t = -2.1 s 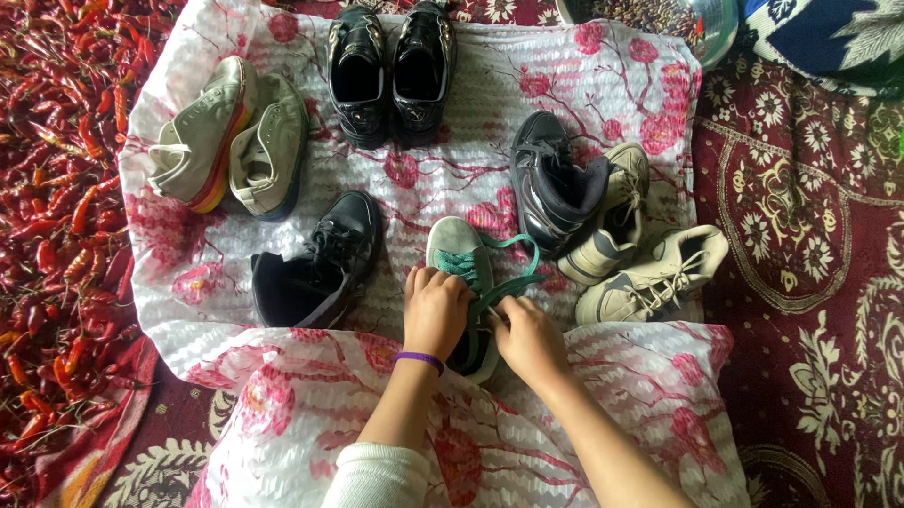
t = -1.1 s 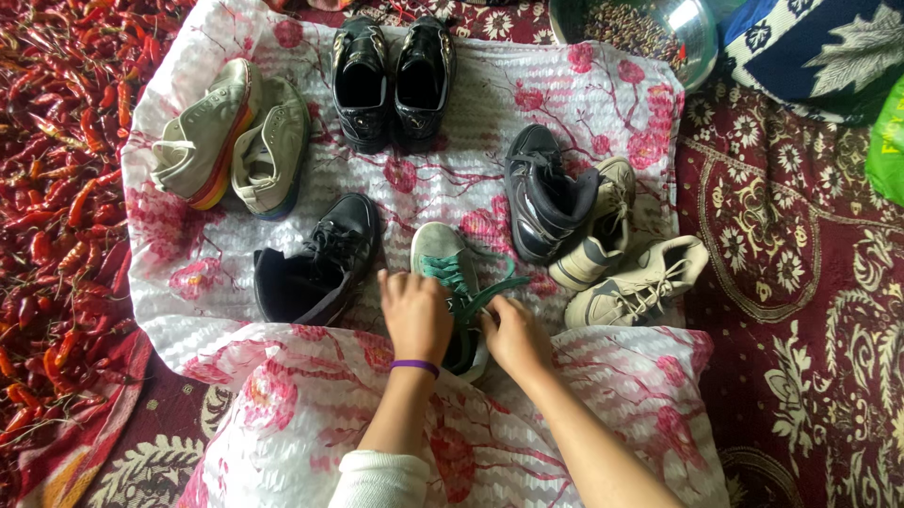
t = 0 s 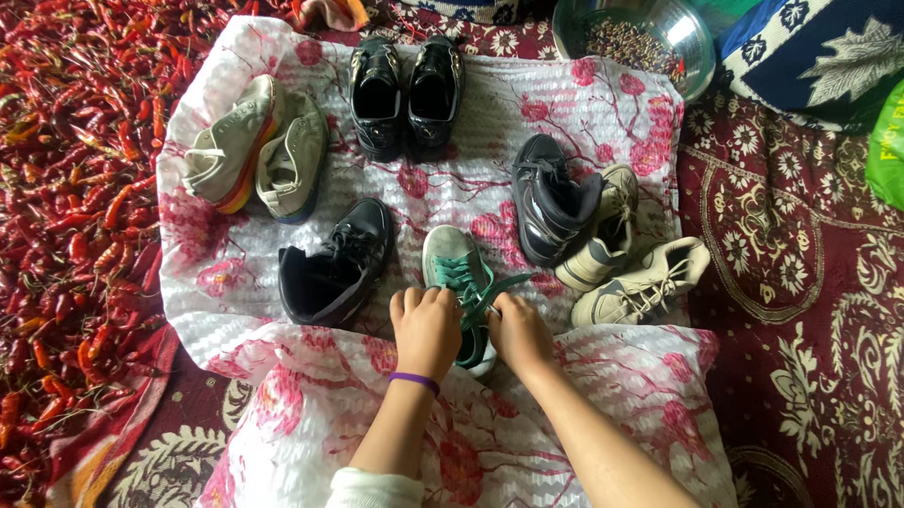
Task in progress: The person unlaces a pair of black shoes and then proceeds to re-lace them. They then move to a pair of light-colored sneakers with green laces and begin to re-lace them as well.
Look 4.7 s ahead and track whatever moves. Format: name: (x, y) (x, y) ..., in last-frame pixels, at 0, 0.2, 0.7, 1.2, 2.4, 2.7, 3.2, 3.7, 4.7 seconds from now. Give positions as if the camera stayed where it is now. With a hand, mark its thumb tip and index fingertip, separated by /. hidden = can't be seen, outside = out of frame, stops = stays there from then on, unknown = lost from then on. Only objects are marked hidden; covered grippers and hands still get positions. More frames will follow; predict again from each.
grey sneaker with green laces: (460, 299) (460, 298) (456, 303) (445, 311) (468, 302) (477, 296) (479, 297) (480, 300) (471, 303)
green shoelace: (469, 285) (465, 278) (463, 290) (449, 296) (465, 280) (476, 283) (479, 262) (483, 253) (476, 262)
left hand: (456, 305)/(450, 305) (466, 302)/(453, 303) (440, 304)/(448, 315) (458, 341)/(459, 359) (445, 312)/(423, 285) (459, 317)/(443, 293) (469, 312)/(464, 284) (484, 290)/(483, 288) (468, 295)/(467, 291)
right hand: (490, 313)/(496, 308) (502, 314)/(492, 283) (493, 327)/(491, 304) (477, 304)/(477, 295) (494, 309)/(501, 312) (506, 296)/(513, 315) (502, 280)/(534, 262) (507, 306)/(507, 297) (491, 305)/(495, 298)

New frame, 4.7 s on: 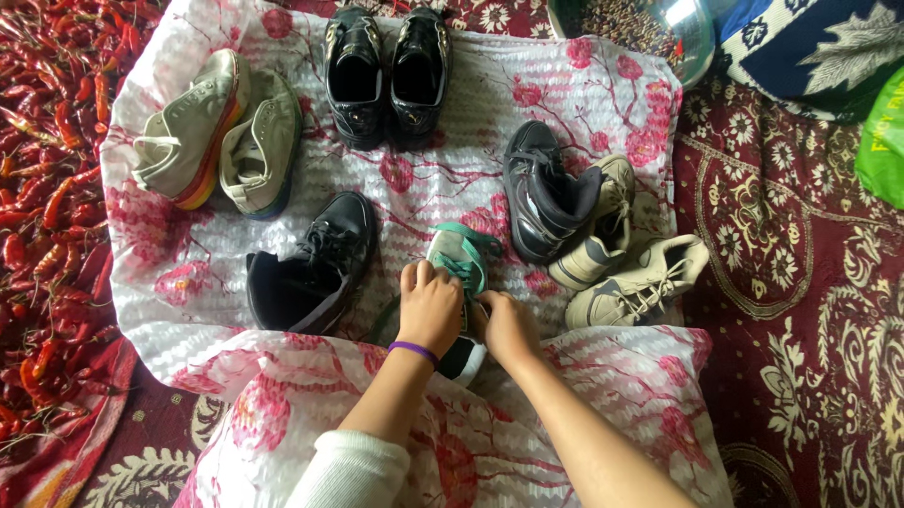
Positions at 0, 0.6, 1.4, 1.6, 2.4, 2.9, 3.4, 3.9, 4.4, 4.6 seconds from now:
green shoelace: (460, 260) (467, 267) (452, 267) (451, 267) (456, 267) (451, 270) (448, 263) (450, 267) (436, 278) (439, 274)
left hand: (453, 295)/(451, 290) (456, 291)/(450, 283) (458, 291)/(455, 285) (460, 294)/(455, 294) (454, 290)/(449, 273) (423, 283)/(420, 281) (463, 293)/(459, 286) (464, 298)/(449, 293) (388, 299)/(377, 313) (427, 304)/(398, 282)

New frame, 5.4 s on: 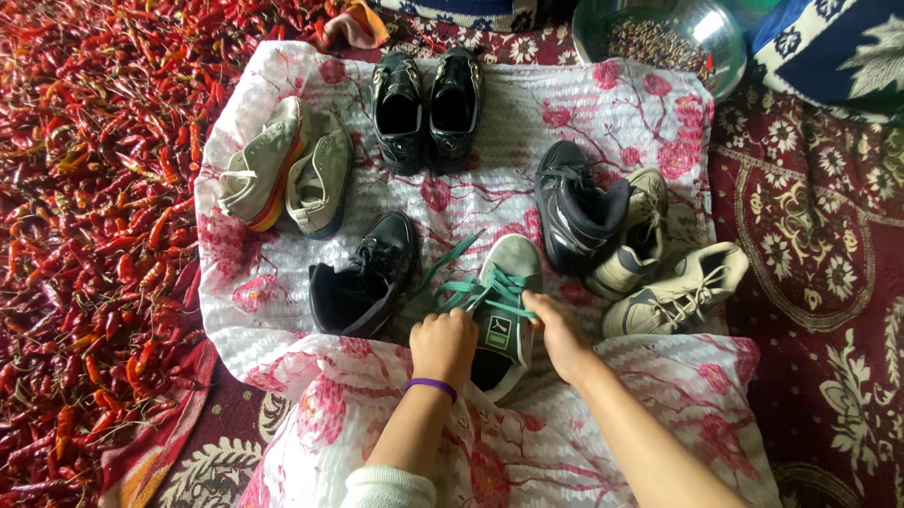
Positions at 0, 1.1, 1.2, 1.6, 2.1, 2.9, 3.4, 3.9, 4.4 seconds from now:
grey sneaker with green laces: (503, 316) (485, 311) (487, 312) (489, 312) (492, 313) (495, 314) (493, 312) stops
green shoelace: (486, 291) (464, 286) (466, 288) (481, 289) (486, 288) (497, 290) (488, 286) (497, 282) (507, 278)
left hand: (469, 319)/(460, 330) (467, 314)/(456, 323) (467, 315)/(457, 324) (468, 312)/(461, 324) (466, 311)/(460, 323) (467, 312)/(461, 322) (470, 309)/(462, 322) (467, 310)/(458, 321) (497, 299)/(501, 279)
right hand: (526, 303)/(525, 316) (484, 301)/(492, 292) (480, 305)/(486, 298) (515, 325)/(520, 321) (515, 321)/(519, 320) (550, 320)/(554, 319) (503, 308)/(505, 311) (551, 295)/(572, 274) (523, 312)/(530, 306)

